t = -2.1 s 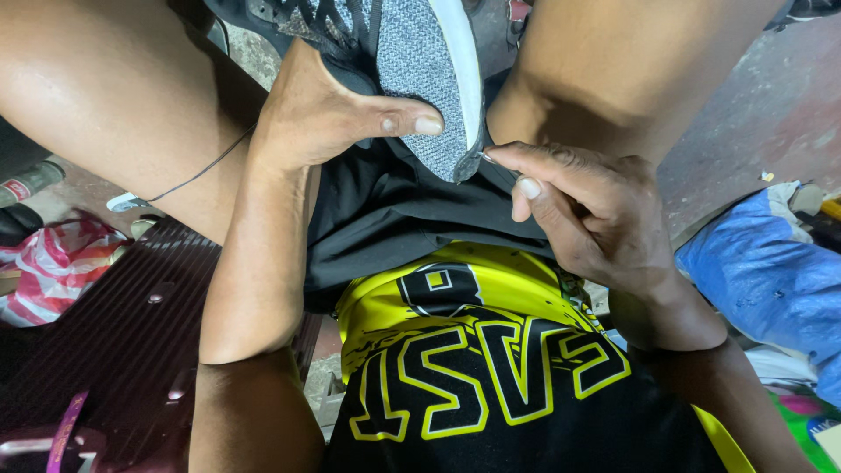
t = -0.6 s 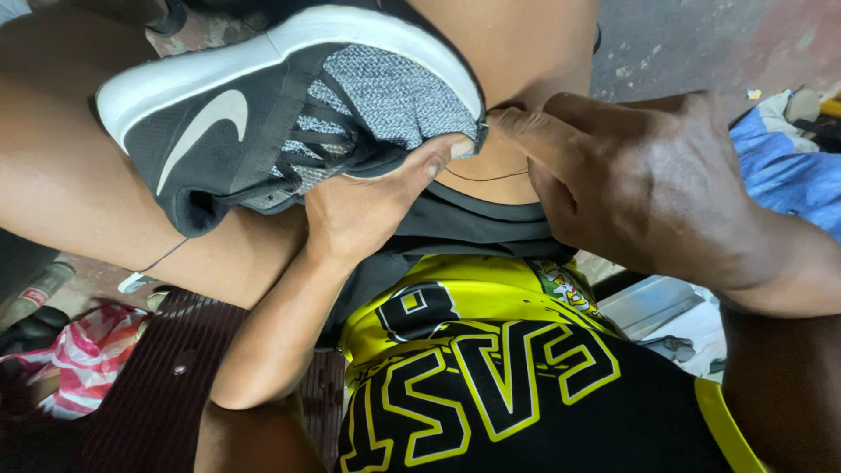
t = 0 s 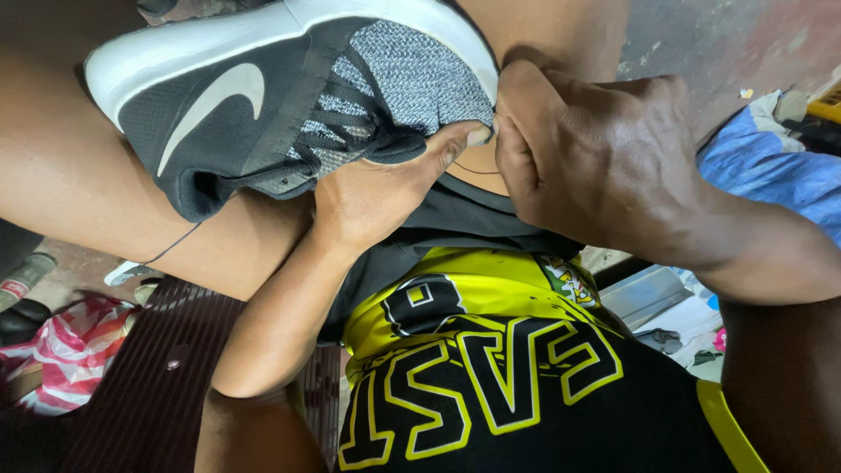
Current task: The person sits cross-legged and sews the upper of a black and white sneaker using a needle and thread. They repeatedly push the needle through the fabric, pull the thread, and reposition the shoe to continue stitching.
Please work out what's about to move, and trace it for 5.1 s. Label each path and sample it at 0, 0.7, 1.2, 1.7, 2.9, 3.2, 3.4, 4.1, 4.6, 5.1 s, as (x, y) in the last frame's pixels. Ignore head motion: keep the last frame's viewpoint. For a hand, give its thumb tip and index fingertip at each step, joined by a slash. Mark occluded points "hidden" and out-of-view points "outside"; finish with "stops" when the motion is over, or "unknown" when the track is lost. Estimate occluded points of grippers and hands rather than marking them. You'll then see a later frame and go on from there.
black, grey and white sneaker: (286, 99) (381, 73) (376, 67) (325, 97) (327, 126) (326, 125) (324, 123) (326, 129) (329, 124) (340, 128)
sewing awl: (567, 103) (643, 93) (644, 85) (617, 108) (535, 139) (515, 147) (525, 145) (558, 137) (583, 131) (548, 141)
black thread: (476, 171) (204, 225) (221, 262) (152, 272) (517, 174) (514, 173) (511, 177) (529, 166) (542, 158) (538, 183)
left hand: (473, 145)/(461, 126) (51, 294)/(65, 300) (249, 255)/(221, 266) (309, 152)/(300, 127) (341, 172)/(349, 151) (338, 168)/(347, 145) (331, 161)/(340, 133) (318, 174)/(321, 138) (309, 177)/(311, 138) (316, 186)/(317, 144)
right hand: (517, 115)/(530, 113) (592, 98)/(600, 93) (603, 87)/(598, 74) (571, 131)/(561, 113) (562, 151)/(552, 143) (536, 162)/(536, 146) (525, 164)/(533, 147) (569, 142)/(566, 129) (570, 154)/(623, 116) (570, 153)/(590, 122)

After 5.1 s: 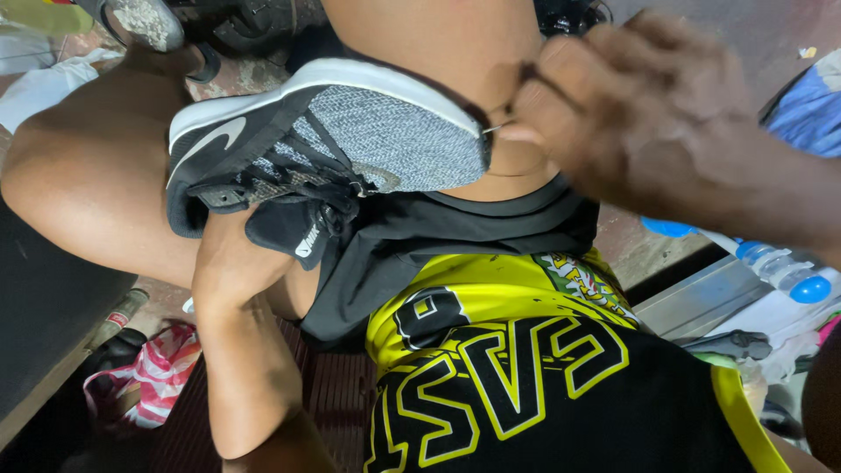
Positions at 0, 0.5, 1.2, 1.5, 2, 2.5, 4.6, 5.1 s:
black, grey and white sneaker: (315, 145) (311, 144) (324, 153) (324, 153) (326, 168) (284, 174) (297, 161) (297, 161)
sewing awl: (499, 126) (494, 123) (569, 103) (558, 107) hidden hidden hidden hidden
black thread: (515, 171) (505, 177) (522, 141) (522, 164) (516, 172) (445, 150) hidden hidden
left hand: (311, 201)/(308, 163) (315, 195)/(310, 159) (224, 235)/(219, 218) (480, 225)/(448, 187) (496, 170)/(503, 155) (426, 152)/(416, 52) (538, 199)/(494, 76) unknown
right hand: (523, 135)/(539, 101) (485, 149)/(522, 93) (573, 116)/(635, 109) (556, 142)/(608, 126) (549, 214)/(540, 195) (736, 58)/(720, 61) (554, 176)/(536, 134) unknown

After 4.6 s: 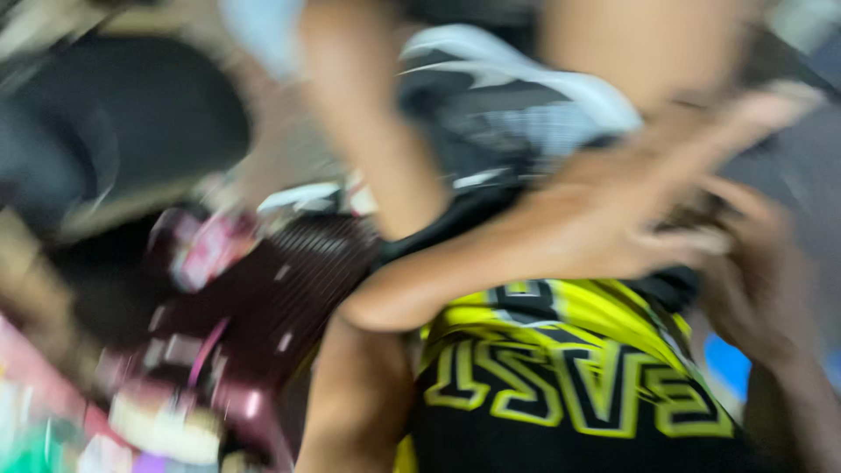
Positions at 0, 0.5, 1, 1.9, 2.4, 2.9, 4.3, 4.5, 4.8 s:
black, grey and white sneaker: (513, 112) (513, 112) (523, 83) (540, 35) (546, 37) (531, 64) (508, 77) (503, 80) (496, 82)
sewing awl: hidden hidden hidden (779, 66) (777, 90) (801, 146) outside outside outside
black thread: hidden hidden hidden (363, 132) (350, 115) (690, 162) (719, 126) (752, 109) (479, 37)

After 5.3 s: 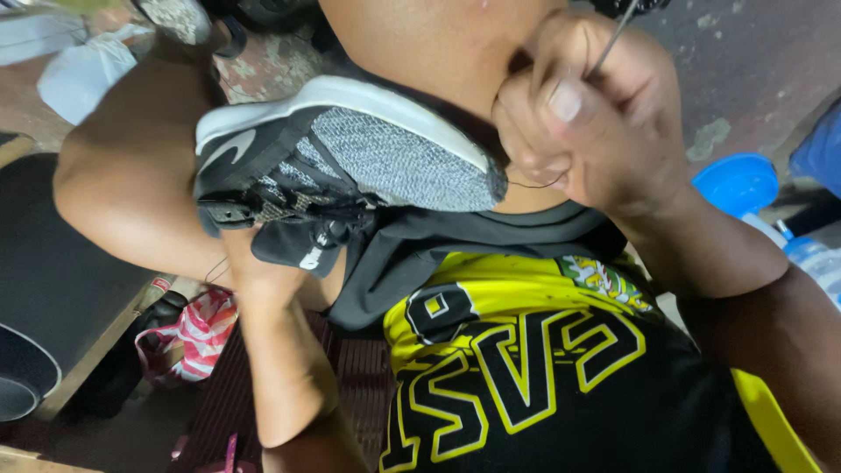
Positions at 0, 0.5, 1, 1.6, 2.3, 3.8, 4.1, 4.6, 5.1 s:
black, grey and white sneaker: (335, 160) (315, 137) (258, 118) (258, 127) (227, 127) (271, 165) (303, 139) (333, 126) (298, 146)
sewing awl: (598, 68) (565, 112) (669, 72) (405, 215) (416, 181) (472, 138) (559, 123) (583, 102) (577, 114)
black thread: (532, 184) (235, 268) (494, 120) (494, 120) (494, 120) (494, 120) (202, 294) (266, 262) (466, 183)
left hand: (317, 203)/(269, 155) (415, 208)/(377, 132) (331, 197)/(257, 88) (352, 197)/(297, 107) (366, 188)/(310, 119) (434, 223)/(388, 191) (212, 333)/(224, 330) (281, 279)/(235, 272) (210, 299)/(211, 284)
right hand: (561, 102)/(569, 128) (542, 141)/(545, 150) (684, 29)/(641, 35) (448, 217)/(407, 204) (493, 191)/(435, 173) (492, 140)/(497, 130) (529, 128)/(535, 121) (540, 107)/(539, 97) (528, 133)/(530, 119)

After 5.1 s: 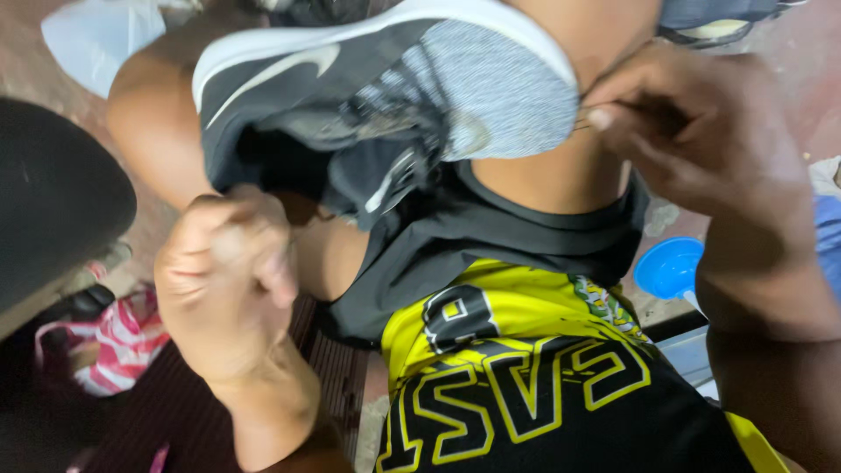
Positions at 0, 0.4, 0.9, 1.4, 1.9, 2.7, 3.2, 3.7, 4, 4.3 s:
black, grey and white sneaker: (381, 99) (402, 91) (409, 133) (403, 134) (392, 135) (402, 134) (401, 133) (416, 126) (443, 116) (445, 125)
sewing awl: (650, 108) (658, 116) (702, 152) hidden hidden hidden (624, 138) (646, 136) hidden hidden
black thread: (581, 125) (591, 125) hidden hidden hidden hidden hidden (609, 166) hidden hidden
left hand: (268, 216)/(273, 202) (375, 169)/(390, 128) (385, 188)/(396, 157) (389, 179)/(398, 147) (386, 175)/(394, 139) (389, 187)/(400, 154) (385, 181)/(391, 151) (390, 175)/(397, 141) (439, 192)/(421, 162) (599, 185)/(611, 103)
right hand: (601, 121)/(606, 109) (612, 120)/(603, 109) (671, 162)/(664, 140) (653, 153)/(646, 143) (621, 160)/(625, 149) (622, 142)/(622, 133) (621, 163)/(689, 151) (625, 157)/(696, 139) (611, 161)/(632, 138) (613, 162)/(644, 145)

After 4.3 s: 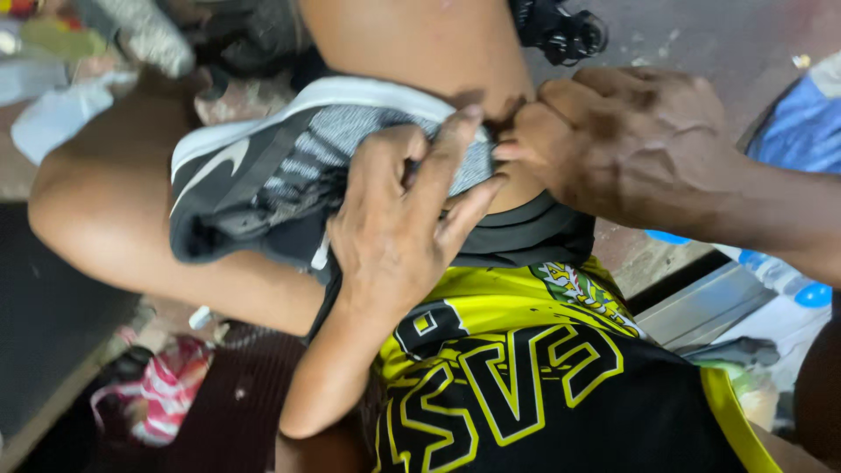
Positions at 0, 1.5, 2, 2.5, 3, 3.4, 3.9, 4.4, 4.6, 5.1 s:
black, grey and white sneaker: (315, 168) (334, 161) (338, 163) (341, 161) (339, 162) (329, 165) (324, 167) (326, 169) (324, 168) (338, 168)
sewing awl: hidden (520, 143) (518, 147) (515, 143) (518, 149) (526, 168) (539, 162) (530, 181) (530, 176) (614, 139)
left hand: (500, 183)/(471, 107) (494, 175)/(467, 123) (491, 181)/(463, 127) (494, 184)/(466, 130) (494, 182)/(468, 124) (490, 177)/(463, 130) (489, 181)/(457, 131) (483, 181)/(459, 133) (484, 180)/(460, 130) (493, 194)/(459, 125)
right hand: (513, 154)/(541, 128) (525, 153)/(513, 142) (520, 164)/(509, 140) (527, 141)/(542, 131) (511, 152)/(512, 135) (505, 151)/(514, 148) (508, 147)/(510, 136) (520, 146)/(511, 145) (521, 144)/(521, 146) (553, 141)/(561, 143)

